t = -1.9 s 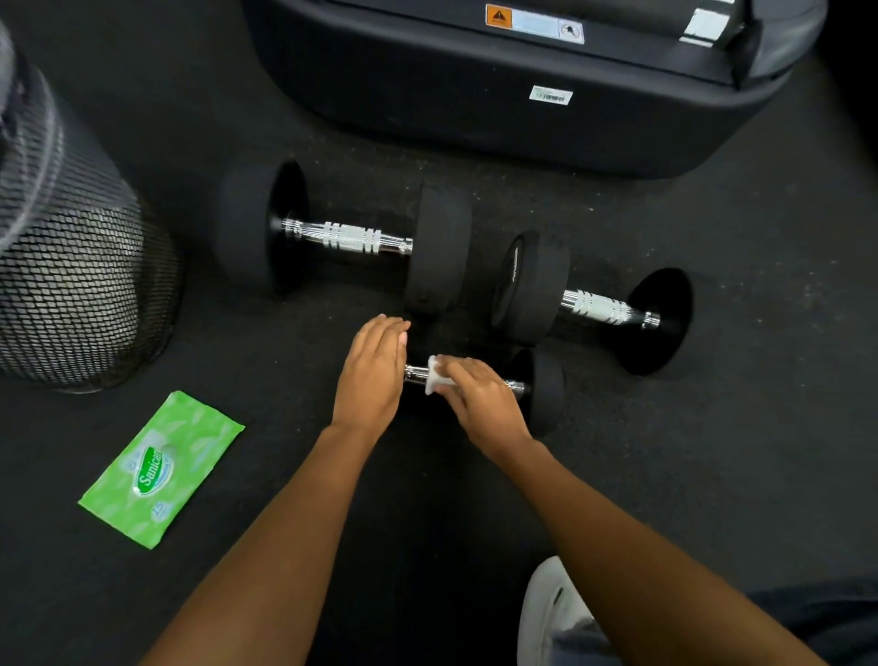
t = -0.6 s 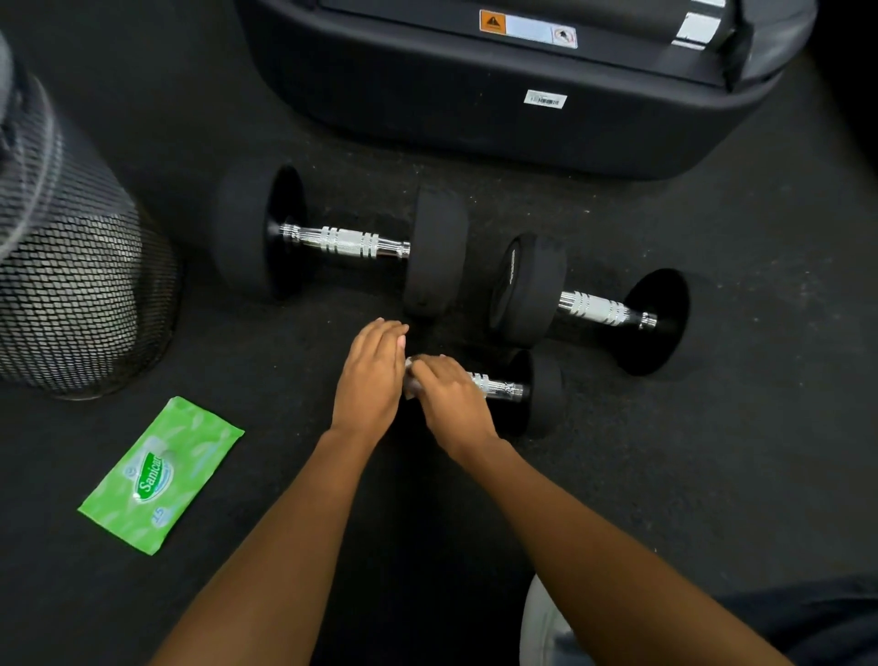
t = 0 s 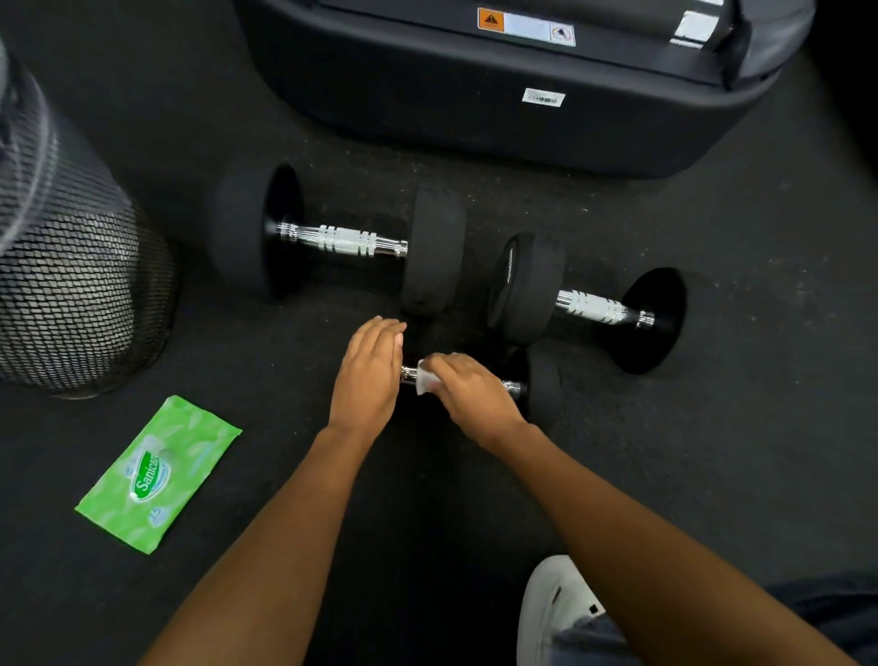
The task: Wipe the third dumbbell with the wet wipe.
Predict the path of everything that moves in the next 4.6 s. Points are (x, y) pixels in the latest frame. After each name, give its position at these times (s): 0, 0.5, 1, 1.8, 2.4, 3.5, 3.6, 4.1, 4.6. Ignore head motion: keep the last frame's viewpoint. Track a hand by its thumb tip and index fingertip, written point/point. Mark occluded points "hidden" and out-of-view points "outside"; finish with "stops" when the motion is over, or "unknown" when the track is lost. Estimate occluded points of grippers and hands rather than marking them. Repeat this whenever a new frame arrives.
white wet wipe: (425, 378) (447, 384) (468, 387) (505, 393) (497, 388) (508, 393) (503, 393) (500, 387) (498, 386)
left hand: (397, 336)/(398, 326) (419, 379)/(431, 355) (446, 416)/(455, 375) (497, 395)/(503, 374) (492, 380)/(491, 371) (494, 405)/(501, 382) (485, 402)/(494, 382) (497, 391)/(494, 376) (495, 374)/(493, 369)
right hand: (437, 387)/(427, 365) (458, 405)/(453, 378) (533, 359)/(524, 335) (532, 361)/(529, 348) stops

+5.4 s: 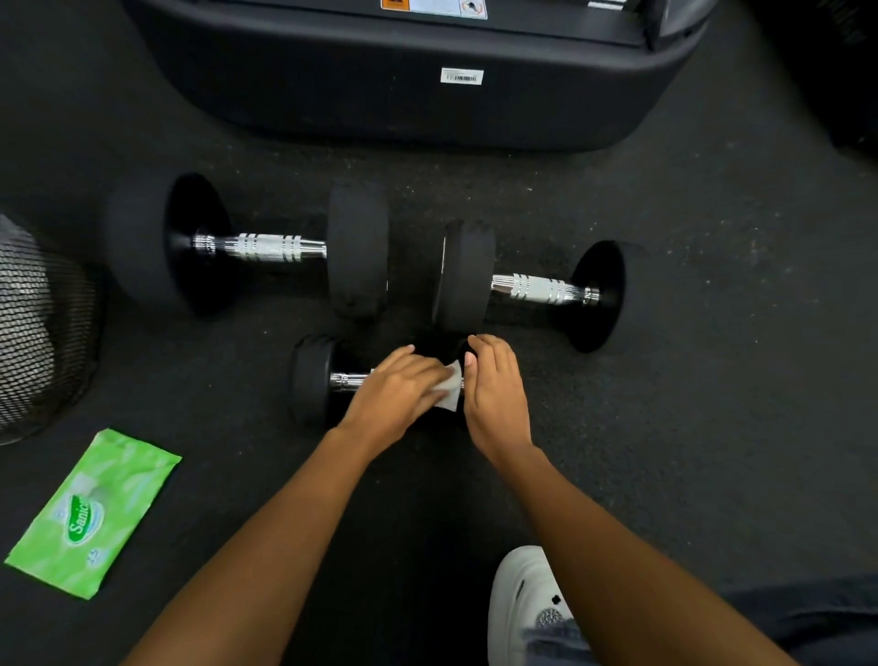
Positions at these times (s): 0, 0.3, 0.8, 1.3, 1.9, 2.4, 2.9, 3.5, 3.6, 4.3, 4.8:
white wet wipe: (449, 386) (457, 391) (456, 387) (451, 385) (445, 377) (448, 387) (447, 385) (449, 386) (454, 384) (440, 385) (373, 336)
left hand: (445, 384)/(448, 367) (443, 406)/(453, 376) (438, 401)/(449, 381) (444, 380)/(445, 371) (438, 363)/(432, 370) (444, 390)/(452, 365) (430, 406)/(443, 382) (445, 384)/(446, 362) (455, 377)/(457, 360) (435, 386)/(447, 361) (374, 351)/(365, 262)
right hand: (471, 352)/(471, 344) (473, 352)/(471, 344) (472, 352)/(471, 343) (471, 352)/(469, 343) (472, 350)/(471, 343) (471, 352)/(469, 343) (472, 351)/(471, 342) (472, 351)/(471, 342) (472, 352)/(470, 343) (470, 354)/(470, 346) (385, 314)/(388, 302)

